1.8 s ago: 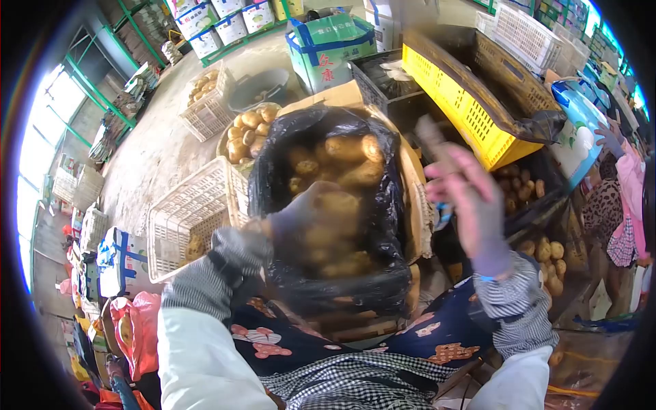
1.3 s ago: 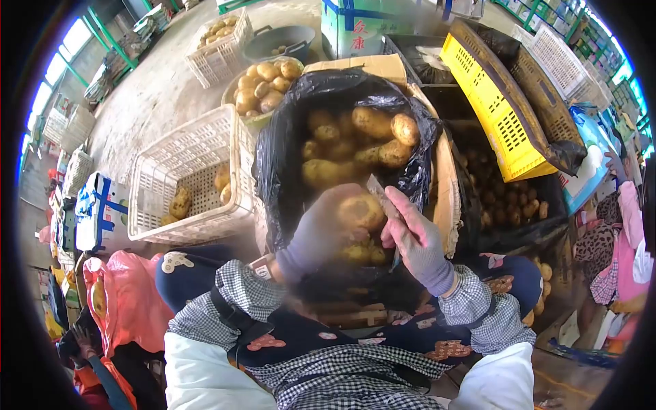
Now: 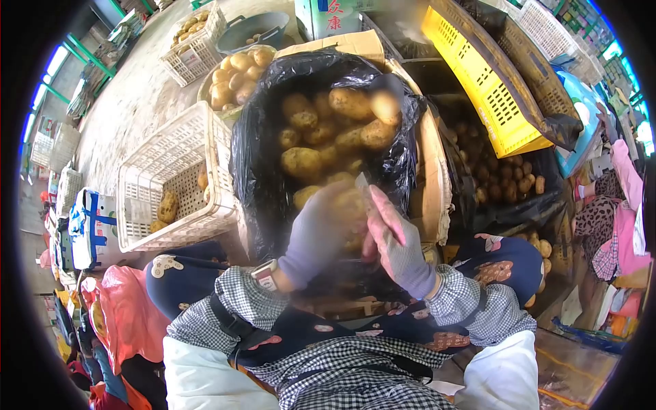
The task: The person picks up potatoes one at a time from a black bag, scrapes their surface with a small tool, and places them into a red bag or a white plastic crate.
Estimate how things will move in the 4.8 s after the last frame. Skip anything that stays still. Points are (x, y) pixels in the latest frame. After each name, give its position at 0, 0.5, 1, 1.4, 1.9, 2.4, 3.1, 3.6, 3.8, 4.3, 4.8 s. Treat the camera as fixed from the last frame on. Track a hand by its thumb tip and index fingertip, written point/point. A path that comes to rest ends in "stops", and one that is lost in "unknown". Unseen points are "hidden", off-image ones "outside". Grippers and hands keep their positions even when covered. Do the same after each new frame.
small metal scraping knife: (365, 192) hidden hidden hidden (365, 183) (363, 183) (359, 182) (356, 182) (354, 182) (336, 194) hidden
left hand: (358, 228)/(346, 186) (342, 234)/(347, 197) (351, 230)/(340, 190) (352, 225)/(340, 186) (349, 210)/(344, 181) (332, 198)/(350, 181) (338, 192)/(363, 198) (339, 200)/(364, 205) (325, 178)/(353, 185) (329, 193)/(349, 193) (322, 190)/(350, 195)
right hand: (371, 223)/(372, 190) (359, 238)/(357, 201) (359, 237)/(356, 201) (365, 232)/(359, 197) (379, 215)/(373, 184) (386, 205)/(372, 180) (371, 221)/(361, 194) (355, 233)/(343, 205) (373, 207)/(364, 180) (357, 225)/(348, 193) (356, 232)/(336, 208)

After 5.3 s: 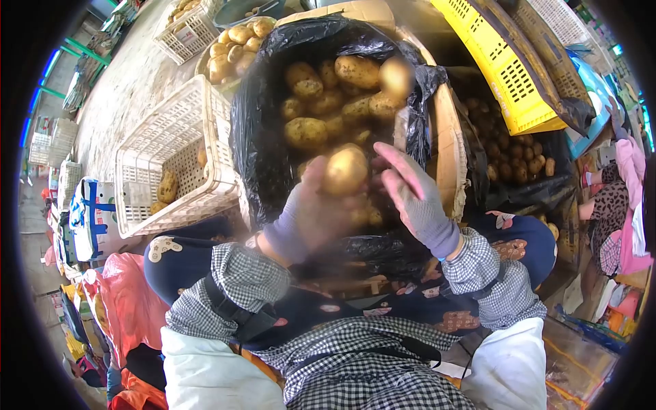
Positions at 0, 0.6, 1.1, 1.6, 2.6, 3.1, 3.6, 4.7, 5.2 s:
small metal scraping knife: hidden hidden hidden (567, 120) (390, 156) (379, 160) hidden hidden (372, 166)
long yellow potato: (379, 106) (379, 106) (379, 106) (394, 94) (351, 165) (359, 174) (365, 179) stops
left hand: (324, 156)/(356, 160) (354, 168)/(364, 156) (337, 194)/(340, 179) (398, 111)/(400, 87) (362, 209)/(340, 141) (362, 210)/(344, 150) (360, 217)/(347, 158) (357, 218)/(358, 160) (360, 218)/(357, 157)

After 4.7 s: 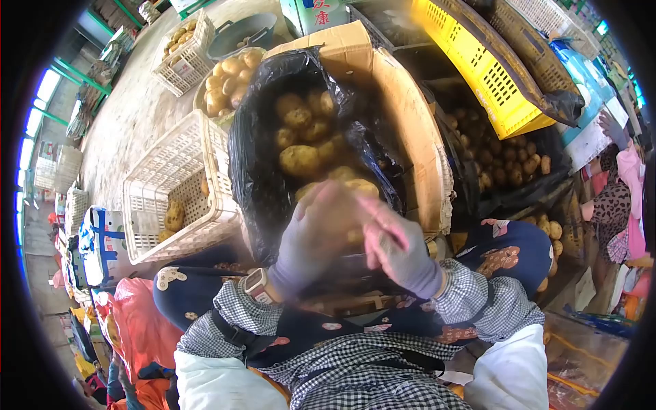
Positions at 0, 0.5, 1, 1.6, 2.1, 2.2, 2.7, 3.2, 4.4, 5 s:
small metal scraping knife: hidden (348, 190) (372, 173) (360, 173) (349, 174) (347, 178) (341, 198) (385, 164) (367, 158) (356, 164)
long yellow potato: (351, 200) (353, 200) (342, 199) (332, 190) (336, 200) (339, 196) (328, 199) (327, 194) (346, 212) (346, 216)
left hand: (343, 238)/(337, 186) (346, 238)/(336, 183) (342, 222)/(322, 171) (316, 209)/(323, 181) (300, 194)/(335, 193) (298, 194)/(339, 197) (287, 193)/(338, 201) (285, 189)/(332, 187) (344, 243)/(312, 179) (297, 215)/(300, 198)
right hand: (369, 225)/(357, 194) (371, 229)/(358, 193) (387, 203)/(381, 169) (359, 226)/(347, 191) (370, 211)/(359, 175) (355, 234)/(337, 204) (365, 223)/(350, 194) (387, 188)/(371, 171) (360, 244)/(354, 182) (356, 255)/(354, 185)

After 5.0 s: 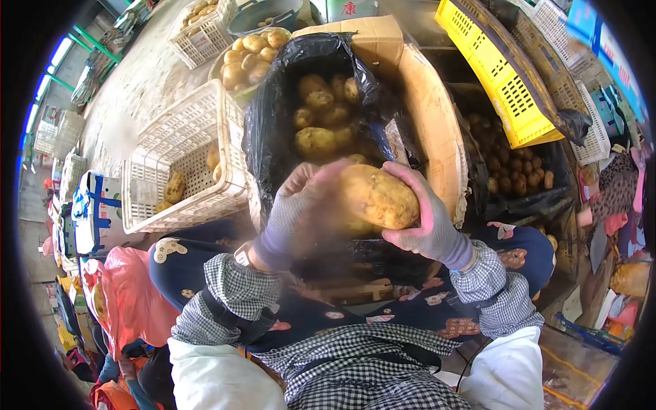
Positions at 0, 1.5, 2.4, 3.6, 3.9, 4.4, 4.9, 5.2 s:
small metal scraping knife: (397, 146) hidden hidden hidden (179, 109) (276, 85) (402, 83) (464, 93)
long yellow potato: (376, 197) (98, 321) (102, 304) stops
red plastic bag: (127, 294) (125, 331) (128, 329) (123, 291) (136, 307) (145, 315) (124, 300) (124, 300)
left hand: (334, 187)/(336, 171) (100, 341)/(84, 339) (117, 362)/(97, 344) (111, 297)/(112, 286) (104, 343)/(102, 337) (141, 365)/(130, 360) (119, 362)/(96, 351) (164, 274)/(138, 228)
right hand: (385, 235)/(392, 165) (109, 323)/(81, 307) (109, 325)/(106, 321) (97, 240)/(95, 226) (196, 143)/(197, 134) (356, 121)/(343, 117) (521, 100)/(496, 81) (484, 138)/(460, 127)

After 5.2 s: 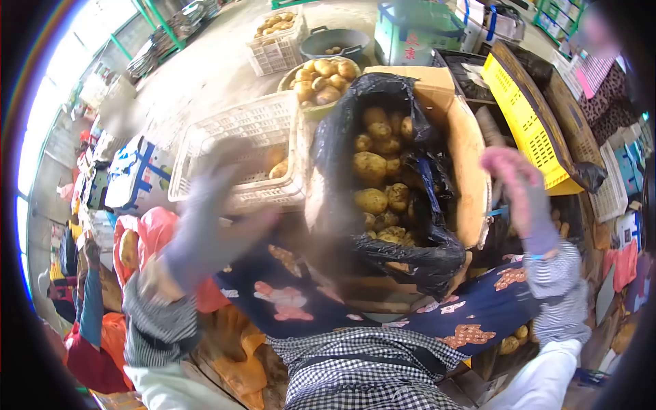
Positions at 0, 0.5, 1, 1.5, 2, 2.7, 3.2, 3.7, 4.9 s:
small metal scraping knife: (491, 131) (500, 157) (504, 158) (480, 157) (455, 156) (435, 172) hidden hidden (483, 174)
large plump yellow potato: (371, 201) (387, 193) (401, 187) (420, 184) (423, 193) (423, 205) hidden hidden hidden
large spotted yellow potato: (370, 166) (370, 166) (370, 166) (370, 166) (370, 166) (370, 166) (370, 166) (370, 166) (425, 180)
left hand: (263, 208)/(262, 163) (405, 194)/(404, 180) (412, 178)/(409, 173) (419, 178)/(422, 157) (422, 190)/(418, 160) (419, 221)/(410, 168) (418, 185)/(425, 173) (383, 143)/(380, 131) (441, 188)/(441, 165)
right hand: (501, 159)/(488, 154) (502, 190)/(500, 178) (504, 186)/(502, 174) (454, 199)/(438, 185) (430, 225)/(448, 169) (445, 213)/(432, 186) (629, 301)/(637, 277) unknown

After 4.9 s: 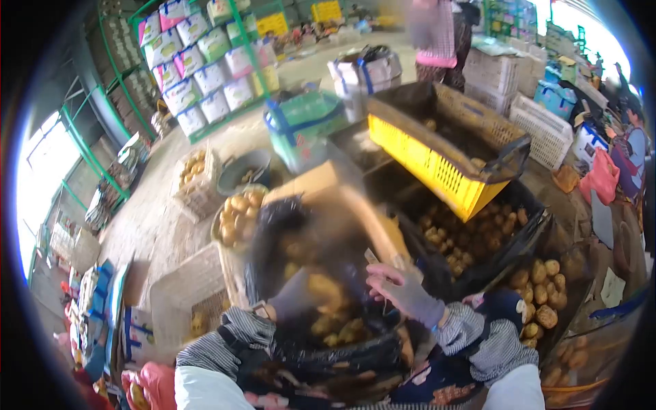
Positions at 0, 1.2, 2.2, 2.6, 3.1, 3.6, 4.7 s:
small metal scraping knife: (373, 261) (327, 285) (327, 301) (326, 287) (324, 269) (332, 285) hidden
large spotted yellow potato: (324, 293) (326, 316) (314, 304) (323, 311) (324, 311) (312, 304) (319, 308)
left hand: (333, 298)/(329, 276) (308, 305)/(320, 302) (314, 317)/(308, 291) (323, 322)/(302, 289) (314, 329)/(320, 295) (307, 319)/(304, 292) (317, 328)/(316, 293)
right hand: (375, 283)/(371, 271) (335, 314)/(334, 297) (347, 311)/(336, 294) (339, 298)/(328, 288) (339, 327)/(335, 281) (351, 302)/(343, 281) (338, 303)/(327, 295)

